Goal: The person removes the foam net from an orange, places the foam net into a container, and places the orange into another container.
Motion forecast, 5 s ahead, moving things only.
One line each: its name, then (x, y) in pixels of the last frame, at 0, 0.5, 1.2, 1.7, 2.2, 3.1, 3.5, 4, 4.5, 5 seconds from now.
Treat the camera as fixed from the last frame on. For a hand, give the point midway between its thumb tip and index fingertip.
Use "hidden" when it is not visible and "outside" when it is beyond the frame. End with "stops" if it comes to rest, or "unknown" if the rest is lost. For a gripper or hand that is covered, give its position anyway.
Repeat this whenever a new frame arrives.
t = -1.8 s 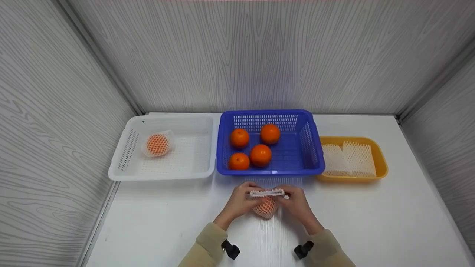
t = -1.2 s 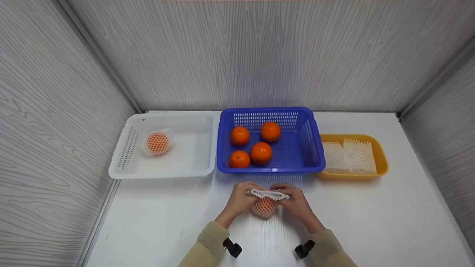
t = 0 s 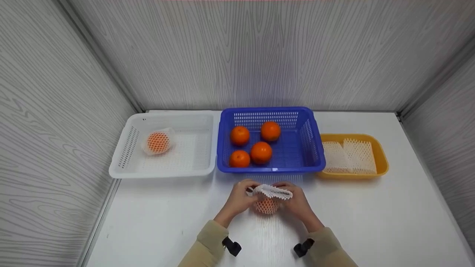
orange: (266, 203) (265, 203) (265, 205) (266, 203) (266, 202) (266, 203) (267, 203) (268, 204) (270, 199) (271, 187)
white foam net: (269, 199) (268, 198) (276, 181) (292, 170) (335, 152) (354, 156) stops
left hand: (259, 188) (258, 190) (264, 193) (264, 196) (265, 196) (265, 196) (265, 196) (267, 198) (270, 194) (271, 183)
right hand: (269, 190) (269, 190) (275, 180) (295, 168) (336, 150) (355, 154) (347, 156) (346, 149) (332, 151) (320, 155)

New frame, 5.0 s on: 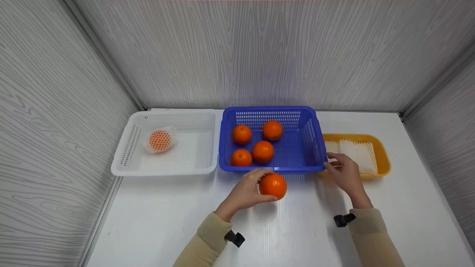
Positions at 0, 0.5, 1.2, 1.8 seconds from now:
orange: (273, 186) (270, 167) (274, 148) (278, 137)
left hand: (273, 182) (269, 163) (274, 142) (279, 131)

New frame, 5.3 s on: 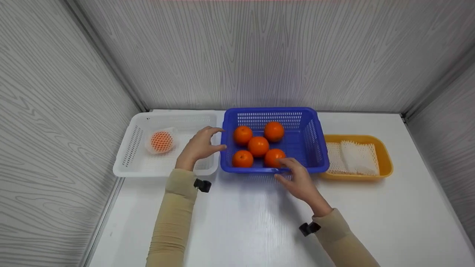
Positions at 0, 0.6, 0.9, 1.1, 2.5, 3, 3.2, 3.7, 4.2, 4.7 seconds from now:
orange: (162, 142) (162, 142) (162, 140) (162, 139) (169, 152) (168, 155) (168, 155) (170, 151) (181, 140) (210, 139)
white foam net: (163, 141) (163, 141) (167, 138) (168, 137) (173, 152) (172, 155) (172, 155) (174, 151) (186, 139) (214, 139)
left hand: (222, 135) (188, 129) (173, 128) (168, 131) (167, 146) (169, 147) (169, 146) (172, 142) (182, 131) (209, 133)
right hand: (272, 165) (246, 172) (238, 174) (233, 176) (211, 182) (210, 179) (209, 181) (210, 181) (220, 175) (240, 164)

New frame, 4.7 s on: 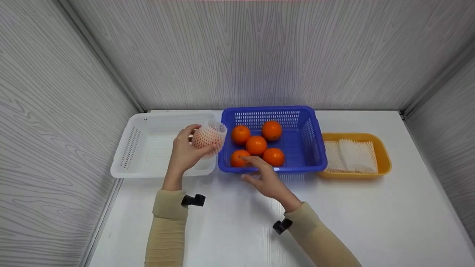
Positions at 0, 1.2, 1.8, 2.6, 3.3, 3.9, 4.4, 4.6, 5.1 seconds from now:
orange: (206, 139) (264, 185) (271, 198) (271, 204) stops
white foam net: (210, 139) (264, 186) (271, 199) (271, 203) stops
left hand: (206, 133) (259, 178) (267, 191) (269, 194) (266, 194) (265, 195) (266, 193) (266, 194) (261, 193)
right hand: (237, 164) (271, 178) (274, 188) (275, 192) (270, 195) stops

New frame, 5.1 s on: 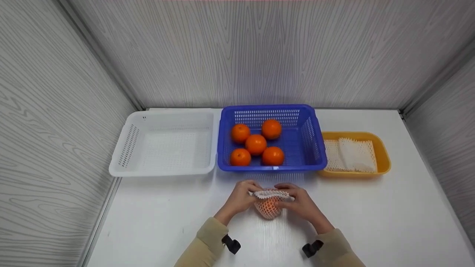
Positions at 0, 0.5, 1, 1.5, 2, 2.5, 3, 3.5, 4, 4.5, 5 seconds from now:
white foam net: (269, 202) (270, 201) (271, 203) (271, 201) (271, 202) (272, 197) (272, 199) (275, 191) (295, 176) (336, 150) (343, 146)
left hand: (261, 192) (265, 194) (262, 192) (264, 194) (262, 192) (266, 193) (263, 196) (267, 194) (268, 201) stops
right hand: (271, 195) (271, 193) (270, 194) (271, 192) (271, 195) (273, 189) (271, 189) (273, 184) (293, 171) (337, 143) (346, 134)

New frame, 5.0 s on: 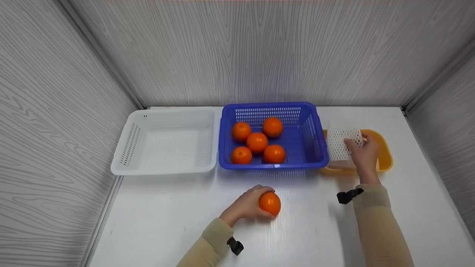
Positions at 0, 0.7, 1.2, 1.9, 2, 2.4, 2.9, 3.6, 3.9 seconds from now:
orange: (269, 204) (269, 204) (269, 204) (267, 194) (267, 192) (267, 179) (272, 151) (276, 125) (278, 124)
white foam net: (344, 144) (336, 147) stops
left hand: (271, 200) (271, 200) (270, 200) (269, 191) (269, 188) (271, 174) (275, 146) (276, 118) (277, 117)
right hand: (348, 132) (333, 143) (330, 147) (336, 142) (334, 143) (324, 147) (324, 151) stops

